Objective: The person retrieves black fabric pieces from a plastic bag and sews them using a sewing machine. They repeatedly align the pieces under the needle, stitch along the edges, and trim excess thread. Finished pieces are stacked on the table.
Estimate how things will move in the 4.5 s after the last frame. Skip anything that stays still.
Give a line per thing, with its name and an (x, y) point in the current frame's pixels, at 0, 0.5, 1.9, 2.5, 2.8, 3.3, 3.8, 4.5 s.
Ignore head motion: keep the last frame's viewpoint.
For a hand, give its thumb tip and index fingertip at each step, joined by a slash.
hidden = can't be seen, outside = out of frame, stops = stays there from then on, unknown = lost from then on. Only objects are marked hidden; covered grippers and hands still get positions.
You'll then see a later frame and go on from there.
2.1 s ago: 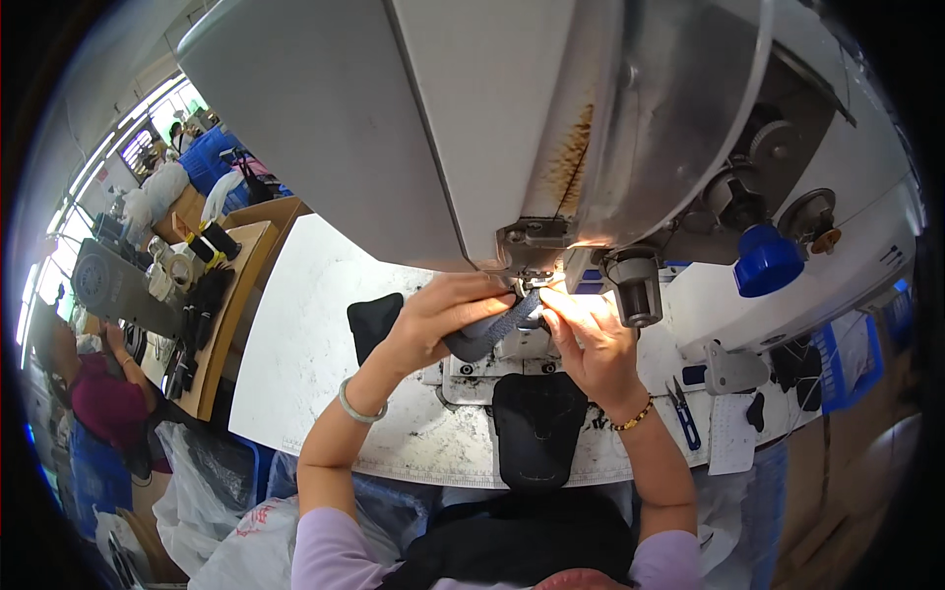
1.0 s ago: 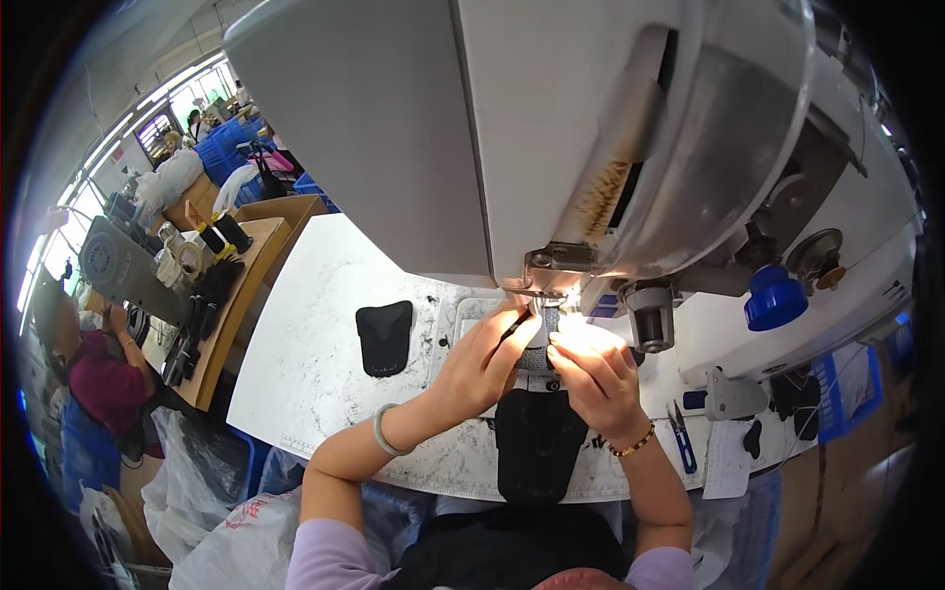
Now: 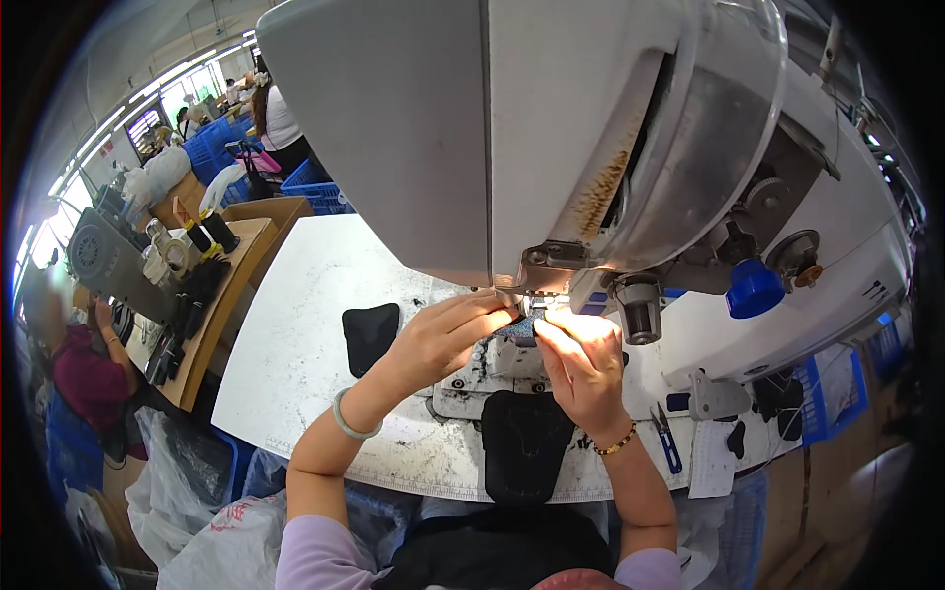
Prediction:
black mesh shoe tongue with patch: (517, 324) (508, 326) (504, 361) (530, 356) (523, 345) (515, 339) (517, 336) (373, 344)
left hand: (472, 327)/(508, 313) (480, 308)/(488, 299) (494, 338)/(499, 313) (523, 344)/(514, 322) (516, 326)/(515, 312) (491, 307)/(503, 298) (482, 294)/(491, 284) (510, 433)/(507, 389)
right hand: (542, 346)/(538, 327) (542, 348)/(539, 329) (552, 370)/(540, 357) (580, 353)/(569, 339) (591, 350)/(564, 336) (564, 360)/(549, 350) (626, 311)/(630, 295) (611, 371)/(619, 352)

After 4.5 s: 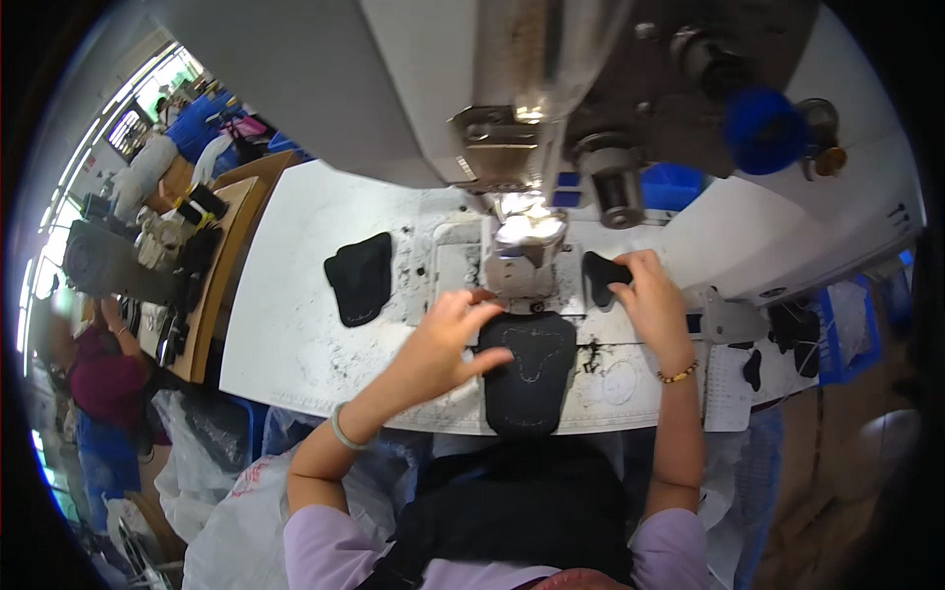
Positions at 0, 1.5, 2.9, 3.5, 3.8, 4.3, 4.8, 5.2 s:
black mesh shoe tongue: (527, 372) (507, 307) (472, 299) (500, 264) (503, 268) (497, 264) (501, 254) (502, 250)
small black fabric patch: (605, 273) (509, 291) (468, 267) (489, 233) (491, 238) (487, 232) stops
left hand: (506, 359)/(500, 311) (507, 304)/(511, 288) (454, 266)/(468, 257) (477, 207)/(487, 201) (474, 215)/(481, 213) (482, 214)/(493, 203) (478, 197)/(490, 195) (477, 201)/(488, 197)
right hand: (614, 287)/(621, 266) (527, 294)/(553, 302) (523, 311)/(487, 302) (514, 282)/(512, 241) (522, 283)/(511, 248) (530, 293)/(511, 248) (543, 277)/(512, 259) (562, 277)/(530, 254)

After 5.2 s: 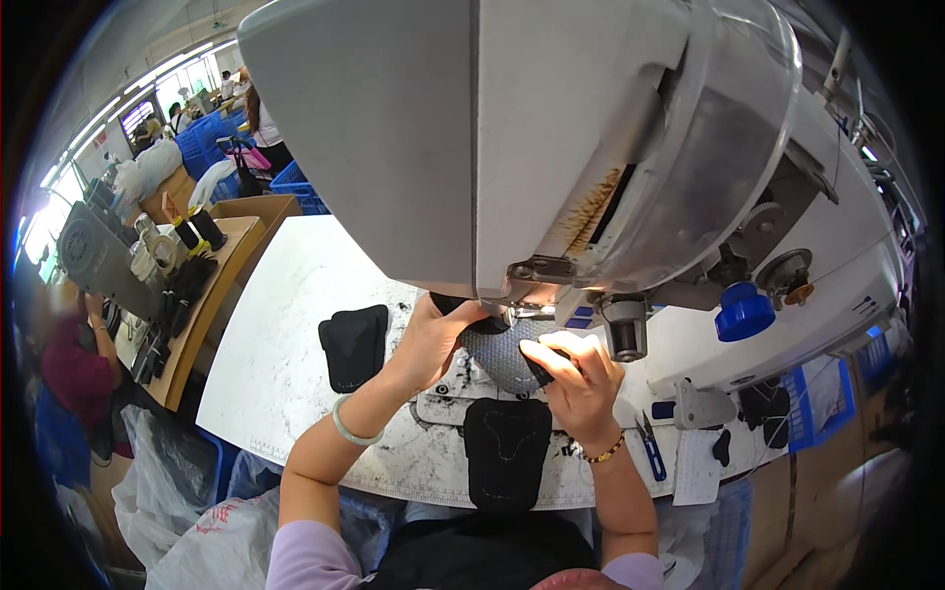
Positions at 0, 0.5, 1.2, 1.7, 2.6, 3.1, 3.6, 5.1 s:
black mesh shoe tongue: (505, 344) (501, 338) (480, 342) (487, 344) (489, 346) (504, 343) (510, 344) (512, 329)
small black fabric patch: (490, 322) (487, 321) (467, 333) (476, 349) (486, 342) (507, 334) (512, 334) hidden
left hand: (488, 297)/(497, 294) (483, 314)/(494, 320) (454, 323)/(467, 318) (480, 319)/(482, 311) (417, 342)/(416, 324) (490, 372)/(515, 352) (489, 368)/(514, 346) (473, 347)/(498, 329)
right hand: (554, 371)/(530, 350) (534, 370)/(521, 358) (566, 355)/(543, 339) (566, 352)/(553, 340) (530, 375)/(519, 369) (545, 368)/(540, 363) (546, 373)/(541, 363) (517, 365)/(516, 344)

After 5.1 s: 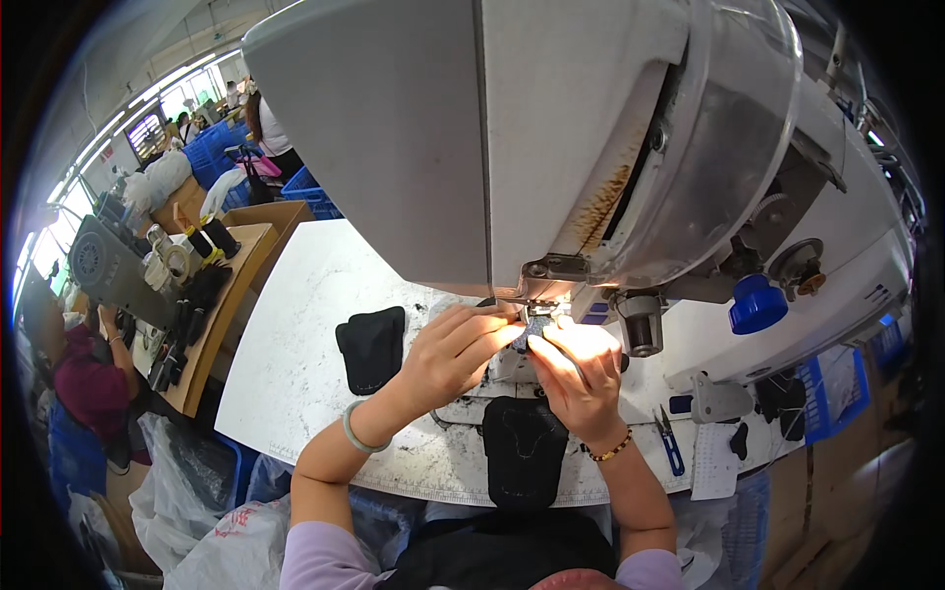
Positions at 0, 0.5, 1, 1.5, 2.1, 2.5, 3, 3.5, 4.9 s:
black mesh shoe tongue: (529, 327) (529, 333) (514, 356) (532, 363) (525, 338) (513, 336) (514, 329) (497, 334) (527, 361)
small black fabric patch: hidden hidden (505, 357) (530, 358) (520, 337) hidden hidden hidden (504, 345)
left hand: (490, 346)/(514, 328) (496, 358)/(521, 335) (496, 368)/(517, 335) (500, 372)/(525, 341) (492, 354)/(516, 325) (486, 336)/(507, 313) (470, 333)/(506, 318) (463, 298)/(462, 286) (527, 352)/(525, 341)
right hand: (534, 363)/(532, 342) (540, 351)/(542, 336) (545, 359)/(554, 349) (543, 387)/(541, 379) (547, 370)/(540, 361) (543, 361)/(538, 344) (537, 355)/(539, 337) (532, 355)/(538, 348) (567, 360)/(562, 340)

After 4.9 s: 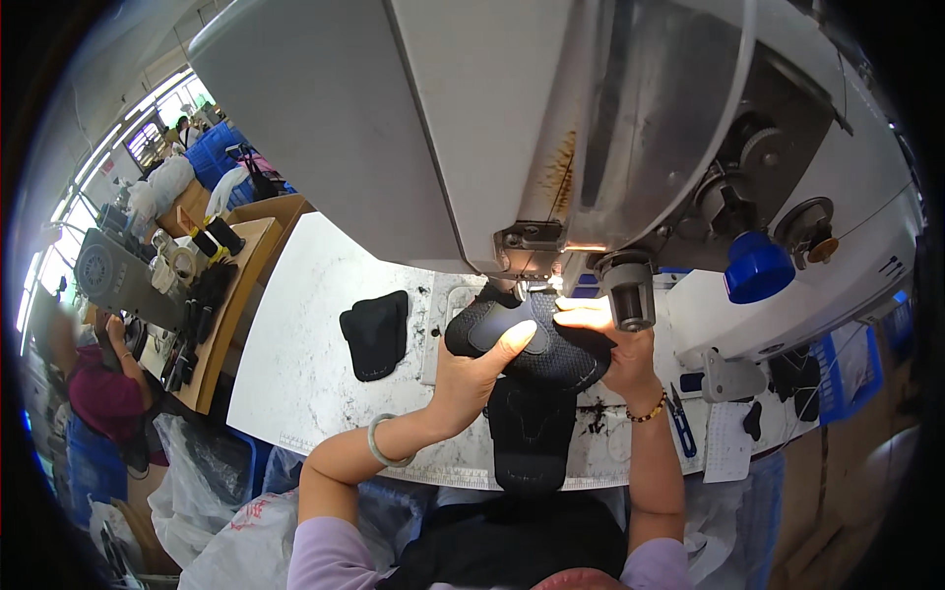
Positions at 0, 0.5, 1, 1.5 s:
black mesh shoe tongue: (529, 341) (521, 333) (519, 326) (520, 319)
small black fabric patch: (503, 324) (488, 309) (497, 297) (502, 293)
left hand: (526, 331)/(525, 320) (519, 313)/(510, 297) (488, 289)/(501, 282) (490, 285)/(500, 275)
right hand: (571, 339)/(565, 317) (568, 346)/(561, 322) (583, 340)/(565, 331) (632, 284)/(631, 265)

